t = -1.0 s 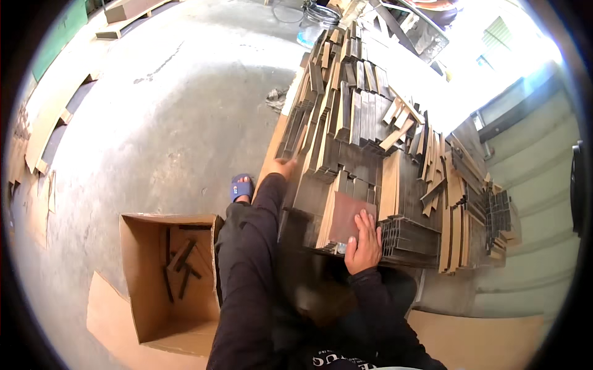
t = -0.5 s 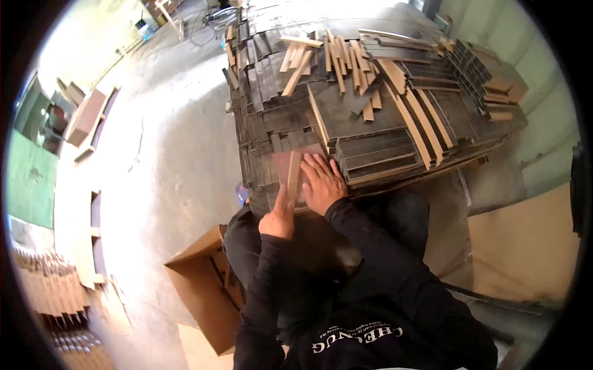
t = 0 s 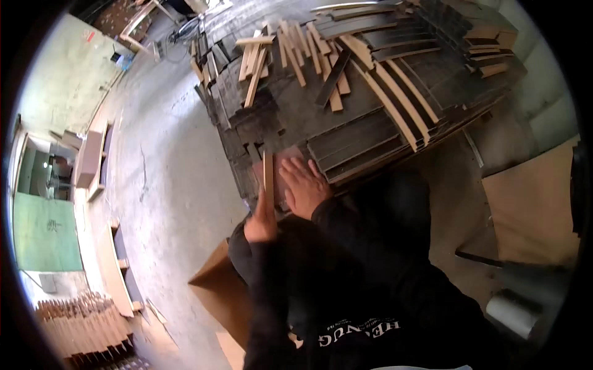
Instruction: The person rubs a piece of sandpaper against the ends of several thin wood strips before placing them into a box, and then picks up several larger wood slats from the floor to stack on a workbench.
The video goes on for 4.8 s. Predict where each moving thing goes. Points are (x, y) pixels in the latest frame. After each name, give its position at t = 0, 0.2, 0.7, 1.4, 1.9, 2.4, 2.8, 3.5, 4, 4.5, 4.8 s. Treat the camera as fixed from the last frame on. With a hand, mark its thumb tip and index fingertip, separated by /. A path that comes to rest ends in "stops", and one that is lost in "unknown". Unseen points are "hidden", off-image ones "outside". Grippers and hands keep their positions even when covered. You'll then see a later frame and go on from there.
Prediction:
short thin wood strip: (269, 178) (269, 174) (220, 220) (265, 181) (263, 183) (263, 186) (268, 194) (258, 176) (259, 182) (269, 166) (273, 186)
left hand: (269, 203)/(263, 187) (268, 205)/(261, 187) (254, 213)/(251, 205) (268, 205)/(264, 194) (268, 207)/(264, 194) (267, 209)/(259, 195) (271, 214)/(264, 198) (264, 208)/(255, 193) (270, 198)/(265, 190) (274, 182)/(266, 166) (275, 198)/(268, 179)
right hand: (291, 189)/(285, 167) (290, 188)/(285, 166) (288, 190)/(284, 167) (294, 187)/(289, 166) (291, 190)/(283, 171) (280, 175)/(279, 155) (282, 180)/(281, 157) (283, 175)/(281, 155) (285, 173)/(284, 156) (285, 176)/(285, 159) (284, 177)/(284, 162)

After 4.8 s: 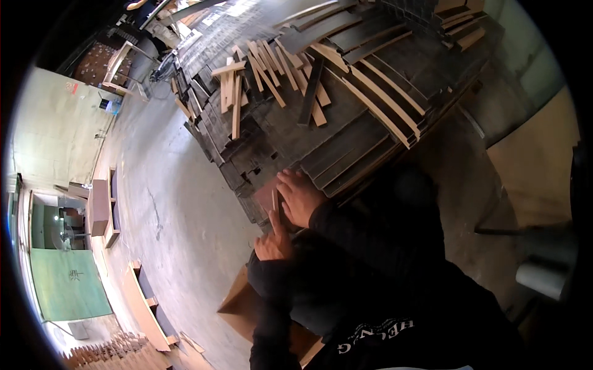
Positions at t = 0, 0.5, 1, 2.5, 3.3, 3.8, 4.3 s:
short thin wood strip: (276, 209) (277, 197) hidden hidden hidden hidden hidden
dark-faced wood strip: (310, 92) (310, 92) (310, 92) (260, 193) (267, 189) (262, 178) (269, 193)
left hand: (281, 220)/(270, 204) (282, 211)/(274, 197) (267, 303)/(251, 296) (274, 215)/(259, 194) (281, 215)/(262, 193) (275, 204)/(260, 182) (280, 214)/(262, 198)

